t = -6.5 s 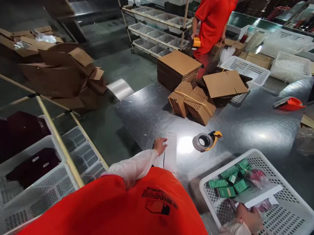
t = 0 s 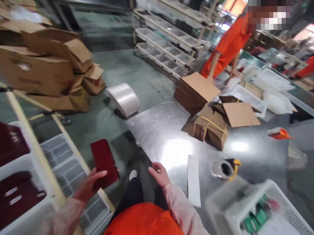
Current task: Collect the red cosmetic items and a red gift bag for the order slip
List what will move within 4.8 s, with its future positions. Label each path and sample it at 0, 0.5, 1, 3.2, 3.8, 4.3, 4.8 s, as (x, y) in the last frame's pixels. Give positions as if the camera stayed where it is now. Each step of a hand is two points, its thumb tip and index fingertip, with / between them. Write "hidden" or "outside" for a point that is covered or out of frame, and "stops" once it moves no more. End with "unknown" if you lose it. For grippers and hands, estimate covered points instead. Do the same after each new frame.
dark red cosmetic box: (104, 163) (193, 195) (205, 207) (171, 180) (171, 178) (171, 178) (176, 181)
left hand: (107, 170)/(108, 165) (184, 211)/(188, 188) (199, 207)/(203, 191) (181, 193)/(169, 175) (163, 170)/(161, 167) (131, 164)/(126, 163) (179, 191)/(173, 180)
right hand: (149, 169)/(151, 164) (196, 213)/(198, 189) (208, 221)/(218, 203) (195, 209)/(190, 192) stops

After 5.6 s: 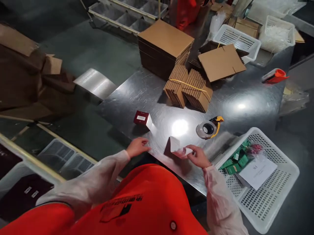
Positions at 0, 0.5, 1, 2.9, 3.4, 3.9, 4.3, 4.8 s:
dark red cosmetic box: (142, 120) (142, 120) (142, 120) (140, 119) (145, 118) (194, 161) (202, 165) (202, 162)
white order slip: (179, 148) (180, 145) (178, 144) (172, 138) stops
left hand: (152, 148)/(150, 138) (178, 155)/(177, 150) unknown
right hand: (187, 153)/(183, 150) (190, 134)/(191, 130) (189, 131)/(190, 128) (179, 139)/(181, 135) (195, 170)/(193, 167) (229, 188)/(226, 182) (226, 175)/(225, 168) (230, 174)/(227, 164)

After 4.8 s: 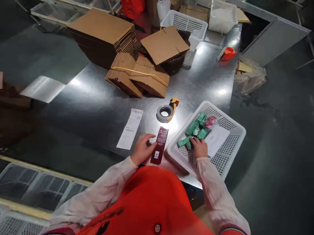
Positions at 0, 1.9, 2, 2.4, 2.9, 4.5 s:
small green box: hidden (185, 142) (185, 142) (185, 142) (188, 140) (199, 143)
left hand: (155, 142)/(155, 137) (185, 157)/(185, 144) (185, 157)/(186, 145) (184, 160)/(185, 148) (182, 163)/(185, 150) (180, 163)/(184, 152)
right hand: (192, 148)/(189, 139) (187, 144)/(183, 135) (186, 143)/(183, 136) (188, 142)/(184, 138) (190, 143)/(189, 138) (192, 144)/(199, 142)

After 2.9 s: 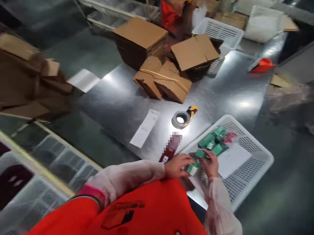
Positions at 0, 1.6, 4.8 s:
small green box: (201, 154) (214, 161) hidden
left hand: (192, 178)/(197, 165) (190, 178)/(196, 167) (210, 155)/(210, 156)
right hand: (203, 157)/(202, 151) (206, 161)/(214, 159) (202, 161)/(206, 155)

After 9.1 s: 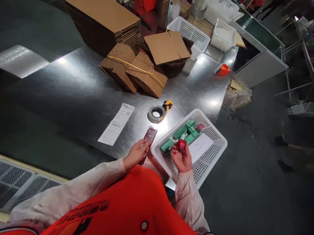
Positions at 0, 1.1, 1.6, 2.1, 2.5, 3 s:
small red cosmetic jar: (181, 145) (182, 145) (186, 146) (185, 148) (183, 146) (165, 154)
clear plastic wrapper: (145, 150) (144, 150) (145, 150) (145, 150) (148, 151) (157, 156)
left hand: (152, 142)/(150, 144) (151, 143)/(149, 146) (152, 144)/(150, 147) (153, 145)/(150, 147) (150, 155)/(152, 144) (161, 161)/(162, 147)
right hand: (185, 141)/(181, 141) (185, 143)/(182, 142) (188, 146)/(183, 141) (191, 148)/(185, 142) (184, 145)/(182, 140) (170, 153)/(167, 150)

